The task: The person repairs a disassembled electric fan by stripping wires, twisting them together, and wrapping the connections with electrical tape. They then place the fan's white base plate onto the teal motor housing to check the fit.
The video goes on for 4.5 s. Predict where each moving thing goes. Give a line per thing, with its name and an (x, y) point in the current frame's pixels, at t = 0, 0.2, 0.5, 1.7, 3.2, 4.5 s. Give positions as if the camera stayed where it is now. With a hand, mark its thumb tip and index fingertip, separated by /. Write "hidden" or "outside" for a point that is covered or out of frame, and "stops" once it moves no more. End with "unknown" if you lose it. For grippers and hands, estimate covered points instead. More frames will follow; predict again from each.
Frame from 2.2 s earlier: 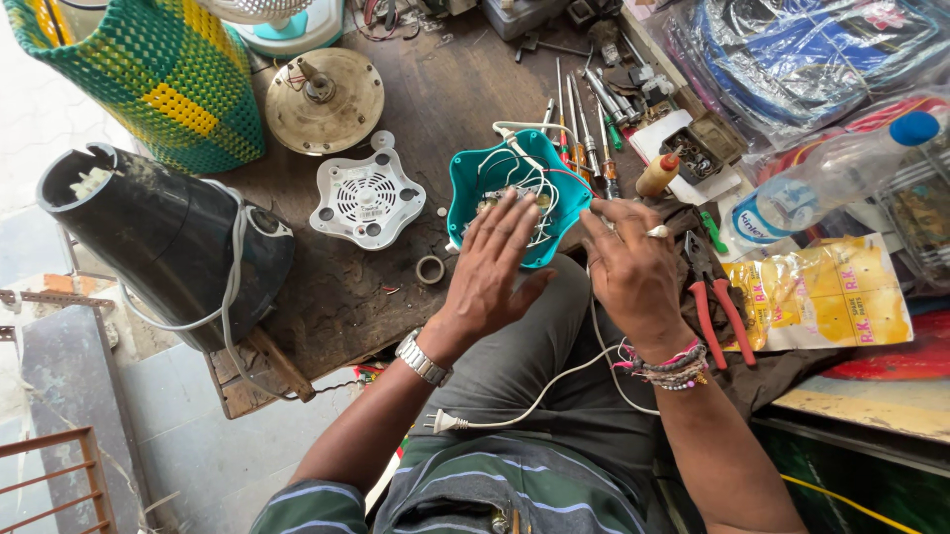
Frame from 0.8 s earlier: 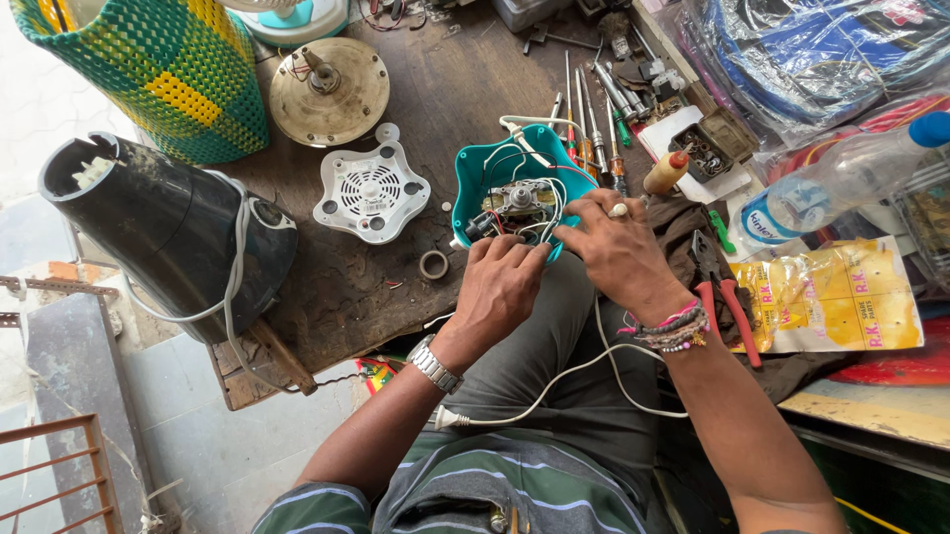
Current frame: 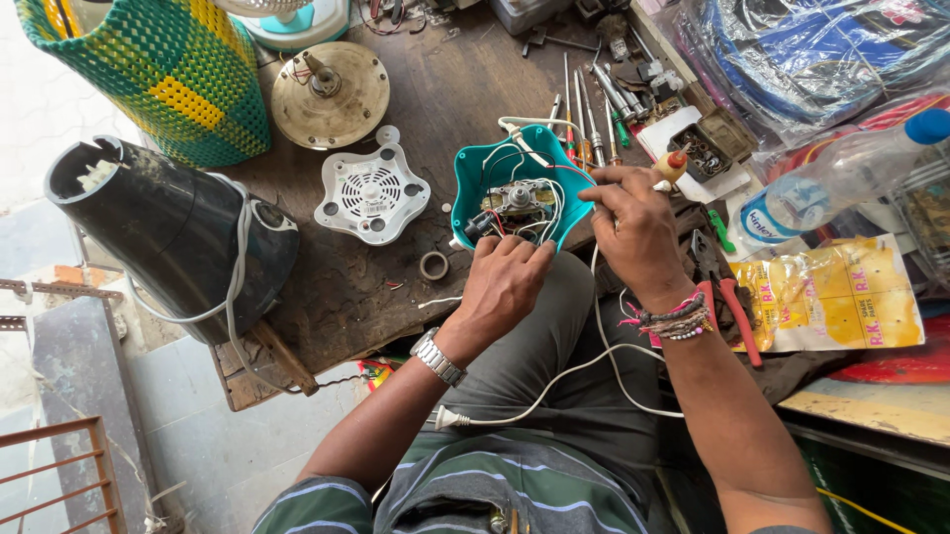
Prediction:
left hand: (543, 267)/(551, 246) (541, 270)/(552, 246) (491, 247)/(491, 230) (525, 204)/(507, 136) (501, 155)/(510, 146) (388, 253)/(364, 229)
right hand: (595, 208)/(585, 197) (583, 210)/(580, 195) (599, 228)/(596, 212) (520, 325)/(517, 317) (521, 324)/(520, 313) (517, 330)/(517, 321)

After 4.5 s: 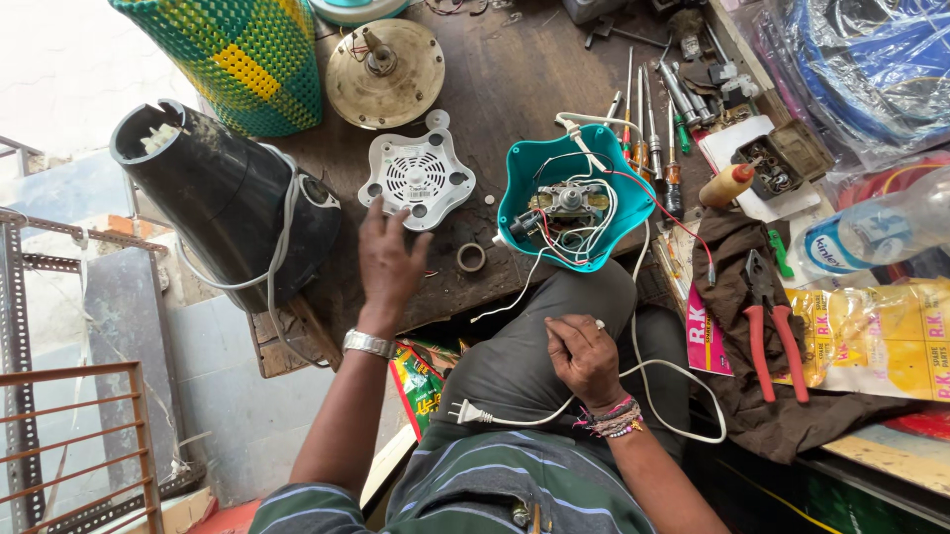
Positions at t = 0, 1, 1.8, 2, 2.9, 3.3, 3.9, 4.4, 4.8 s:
dark-handled cleaning brush: hidden hidden hidden hidden hidden hidden (702, 66) (709, 8) outside
left hand: (426, 238)/(404, 212) (405, 254)/(399, 233) (400, 237)/(396, 237) (400, 234)/(397, 233) (375, 216)/(390, 226) (374, 212)/(388, 221) (382, 214)/(390, 219) (377, 217)/(385, 220) (376, 220)/(383, 221)
right hand: (548, 329)/(549, 321) (546, 327)/(547, 321) (546, 329)/(547, 322) (546, 329)/(548, 323) (725, 183)/(724, 187) (713, 82)/(720, 74) (708, 76)/(722, 67) outside outside

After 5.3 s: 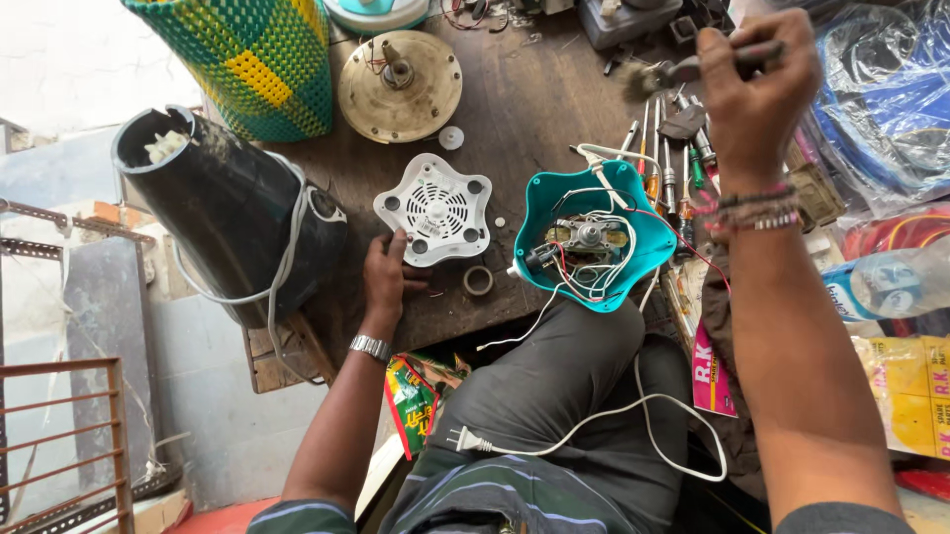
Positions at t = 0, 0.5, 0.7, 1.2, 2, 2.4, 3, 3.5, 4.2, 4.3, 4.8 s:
white star-shaped base plate: (435, 209) (417, 204) (399, 203) (412, 196) (419, 199) (409, 188) (485, 282) (473, 223) (429, 203) (430, 201) (426, 154)
dark-handled cleaning brush: (695, 68) (574, 196) (541, 223) (493, 214) (496, 197) (593, 226) (738, 309) (790, 253) (686, 185) stops
left hand: (400, 234)/(401, 236) (386, 232)/(388, 228) (362, 240)/(365, 231) (374, 242)/(368, 225) (380, 244)/(376, 229) (352, 228)/(367, 225) (315, 317)/(368, 296) (364, 292)/(382, 263) (369, 265)/(374, 237) (372, 265)/(375, 237) (405, 204)/(392, 190)
right hand: (716, 39)/(737, 55) (582, 240)/(598, 212) (541, 247)/(557, 226) (471, 241)/(475, 222) (468, 216)/(478, 197) (597, 268)/(618, 241) (778, 390)/(788, 364) (822, 315)/(835, 301) (682, 306)/(705, 286) (619, 330)/(632, 317) (497, 406)/(491, 394)

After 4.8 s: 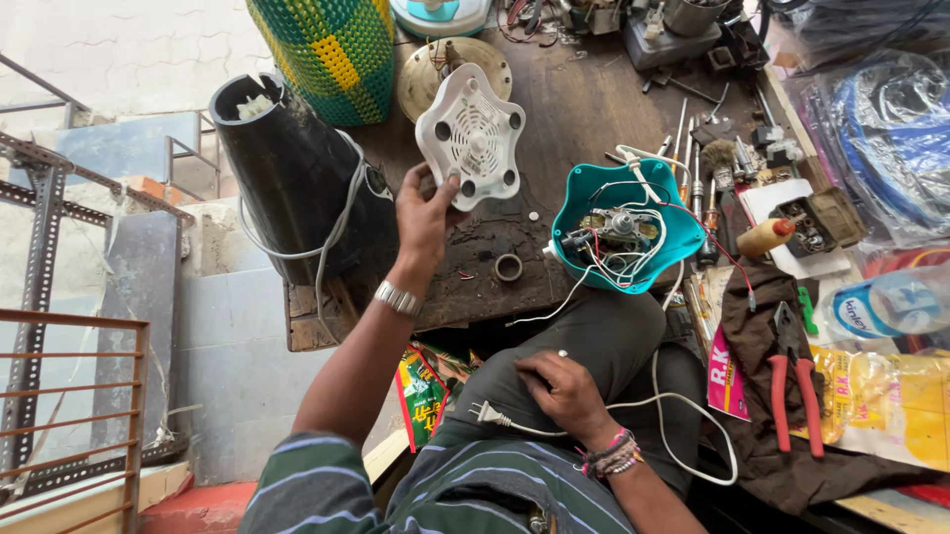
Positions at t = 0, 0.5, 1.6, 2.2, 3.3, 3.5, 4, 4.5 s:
white star-shaped base plate: (472, 136) (474, 129) (477, 186) (477, 186) (477, 186) (477, 186) (477, 186) (480, 179)
red wire with connector: (710, 234) (710, 234) (710, 234) (710, 234) (710, 234) (710, 234) (710, 234) (734, 239)
left hand: (453, 175)/(440, 163) (462, 167)/(446, 155) (424, 243)/(407, 229) (447, 249)/(445, 216) (474, 244)/(475, 224) (470, 240)/(465, 205) (465, 234)/(464, 212) (449, 232)/(464, 208)
right hand: (523, 376)/(519, 364) (527, 377)/(522, 365) (526, 377)/(522, 365) (527, 381)/(522, 368) (528, 381)/(525, 368) (533, 380)/(531, 367) (617, 331)/(613, 322) (804, 276)/(826, 259)

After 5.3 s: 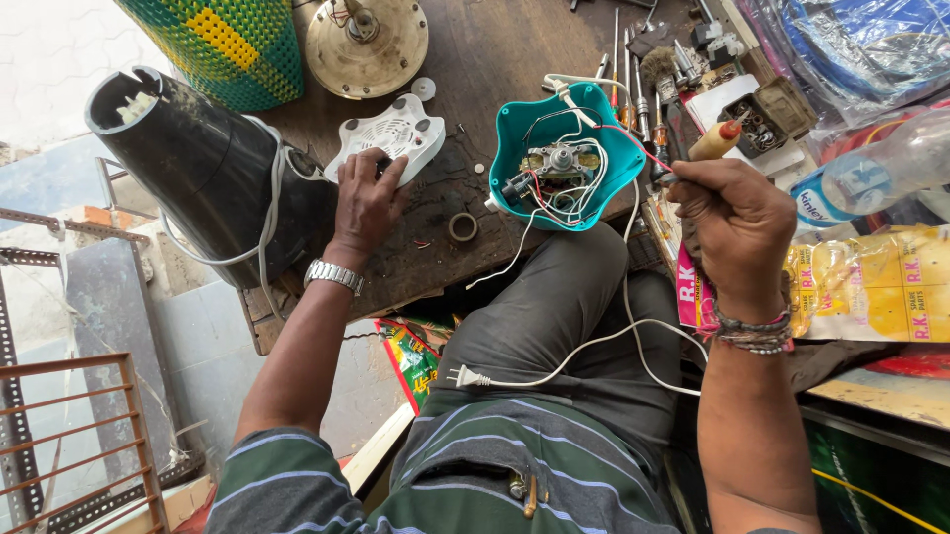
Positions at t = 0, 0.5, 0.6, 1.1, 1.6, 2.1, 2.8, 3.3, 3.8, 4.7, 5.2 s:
white star-shaped base plate: (386, 142) (455, 99) (470, 92) (485, 90) (487, 95) (495, 100) (474, 83) (480, 94) (495, 104) (504, 113) (492, 101)
red wire with connector: (638, 145) (591, 128) (569, 128) (544, 125) (545, 126) (544, 124) (539, 124) (539, 124) hidden hidden hidden
short white lead wire: (511, 263) (511, 263) (511, 263) (511, 263) (511, 263) (511, 263) (511, 263) (533, 220) (543, 185) (543, 184) hidden
left hand: (409, 187)/(405, 156) (444, 160)/(445, 120) (455, 157)/(455, 114) (473, 157)/(468, 118) (479, 160)/(469, 122) (479, 166)/(471, 126) (461, 145)/(453, 105) (470, 147)/(457, 111) (488, 163)/(480, 125) (501, 172)/(492, 133) (495, 164)/(488, 126)
right hand: (676, 183)/(680, 167) (586, 148)/(584, 139) (562, 145)/(559, 141) (551, 136)/(553, 132) (550, 138)/(555, 130) (545, 138)/(552, 133) (515, 255)/(499, 230) (497, 285)/(485, 269) (542, 151)/(555, 148) (543, 151)/(554, 147) (559, 165)/(570, 155)

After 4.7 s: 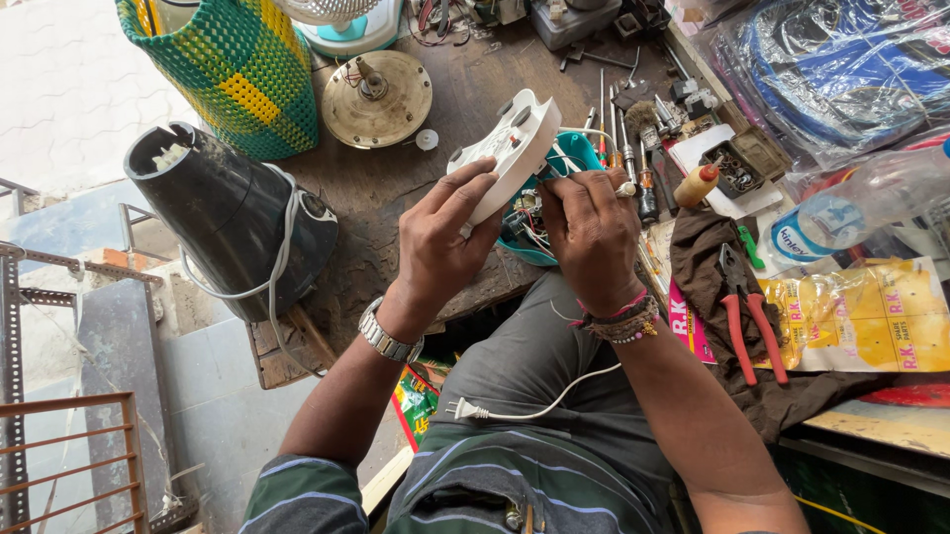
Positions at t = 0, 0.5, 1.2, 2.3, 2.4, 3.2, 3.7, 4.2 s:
white star-shaped base plate: (505, 157) (495, 146) (531, 151) (561, 183) stops
left hand: (503, 208)/(494, 174) (497, 201)/(491, 168) (534, 223)/(543, 189) (558, 275)/(584, 242) (556, 280)/(569, 232) (484, 212)/(477, 193) (481, 200)/(478, 181) (486, 207)/(478, 182)
right hand: (540, 190)/(550, 187) (555, 203)/(565, 194) (574, 237)/(591, 227) (638, 239)/(644, 189) (635, 237)/(637, 185) (624, 231)/(632, 196) (623, 232)/(629, 209) (632, 226)/(635, 207)

